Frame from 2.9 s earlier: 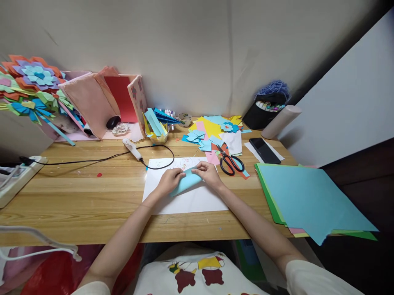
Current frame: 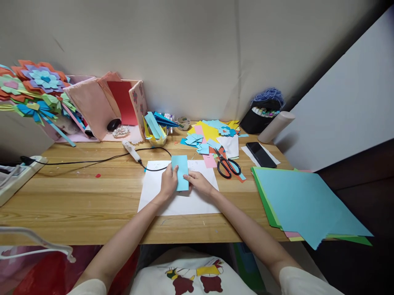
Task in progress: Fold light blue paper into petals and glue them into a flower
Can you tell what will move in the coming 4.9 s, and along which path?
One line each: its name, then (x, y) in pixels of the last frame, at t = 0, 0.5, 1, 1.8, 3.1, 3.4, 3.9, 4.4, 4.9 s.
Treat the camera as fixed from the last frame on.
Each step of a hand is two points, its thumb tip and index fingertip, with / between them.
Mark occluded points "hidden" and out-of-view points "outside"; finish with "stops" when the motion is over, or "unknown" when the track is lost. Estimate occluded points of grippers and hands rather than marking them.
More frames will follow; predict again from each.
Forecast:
light blue paper square: (180, 172) (180, 162) (180, 161) (193, 156) (189, 156) (192, 160) (195, 152) (190, 157) (191, 157)
left hand: (178, 167)/(178, 171) (177, 157)/(178, 160) (177, 157)/(177, 161) (186, 164)/(184, 170) (183, 162)/(177, 171) (185, 164)/(180, 172) (179, 158)/(181, 160) (189, 165)/(186, 169) (183, 160)/(184, 167)
right hand: (183, 176)/(184, 182) (182, 169)/(184, 175) (182, 175)/(189, 185) (186, 167)/(184, 172) (211, 154)/(209, 158) (200, 162)/(202, 163) (204, 156)/(203, 158) (200, 160)/(199, 162) (200, 159)/(201, 164)

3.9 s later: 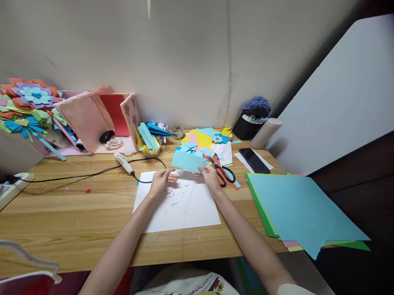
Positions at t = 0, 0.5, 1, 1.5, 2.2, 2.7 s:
light blue paper square: (188, 161) (183, 168) (184, 168) (187, 168) (180, 168) (182, 168)
left hand: (172, 168)/(175, 171) (182, 176)/(180, 180) (176, 171)/(178, 178) (180, 174)/(178, 176) (173, 172)/(168, 178) (174, 173)/(171, 178)
right hand: (197, 166)/(196, 168) (193, 170)/(193, 172) (192, 170)/(194, 174) (185, 176)/(186, 177) (202, 165)/(199, 169) (198, 170)/(197, 159)

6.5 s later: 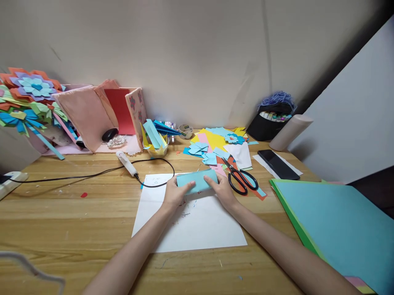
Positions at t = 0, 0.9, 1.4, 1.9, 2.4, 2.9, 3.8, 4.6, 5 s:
light blue paper square: (197, 182) (199, 191) (200, 192) (200, 196) (201, 198) (200, 191) stops
left hand: (196, 182)/(190, 176) (195, 185)/(193, 193) (197, 186)/(195, 195) (199, 190)/(191, 197) (199, 191)/(194, 199) (195, 186)/(193, 195) (195, 184)/(197, 193) stops

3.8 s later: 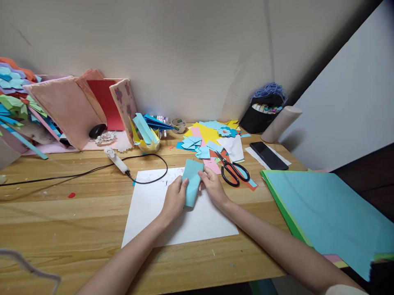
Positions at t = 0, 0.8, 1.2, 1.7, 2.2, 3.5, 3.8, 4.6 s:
light blue paper square: (193, 182) (192, 182) (194, 183) (195, 184) (192, 182) (190, 180) (189, 178) (186, 174)
right hand: (198, 171)/(197, 174) (199, 172)/(199, 176) (199, 170)/(198, 174) (204, 166)/(205, 177) (195, 175)/(197, 180) (193, 177)/(194, 182) (191, 179)/(190, 181) (191, 181)/(187, 180)

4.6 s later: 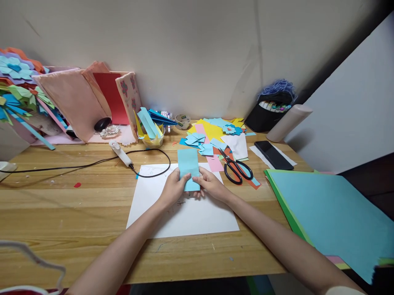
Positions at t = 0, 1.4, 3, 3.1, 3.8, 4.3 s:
light blue paper square: (189, 169) (196, 163) (191, 168) (190, 170) (185, 173) (185, 180)
right hand: (193, 176)/(189, 175) (194, 173)/(191, 179) (202, 178)/(195, 174) (201, 179)/(193, 173) (203, 182)/(199, 185) (200, 191)/(195, 188)

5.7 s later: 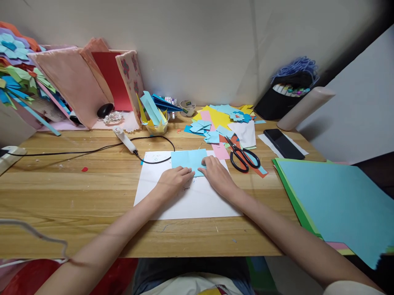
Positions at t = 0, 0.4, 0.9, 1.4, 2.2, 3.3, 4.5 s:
light blue paper square: (189, 162) (188, 164) (190, 164) (191, 162) (196, 176) (194, 180) (199, 179)
left hand: (186, 180)/(197, 177) (183, 192)/(184, 176) (182, 190)/(180, 178) (191, 174)/(189, 175) (188, 170)/(190, 169) (187, 170)/(188, 168) (193, 168)/(190, 168)
right hand: (200, 168)/(202, 165) (202, 175)/(197, 173) (211, 186)/(199, 179) (205, 175)/(200, 169) (202, 163)/(202, 161) (200, 171)/(195, 173) (207, 175)/(198, 173)

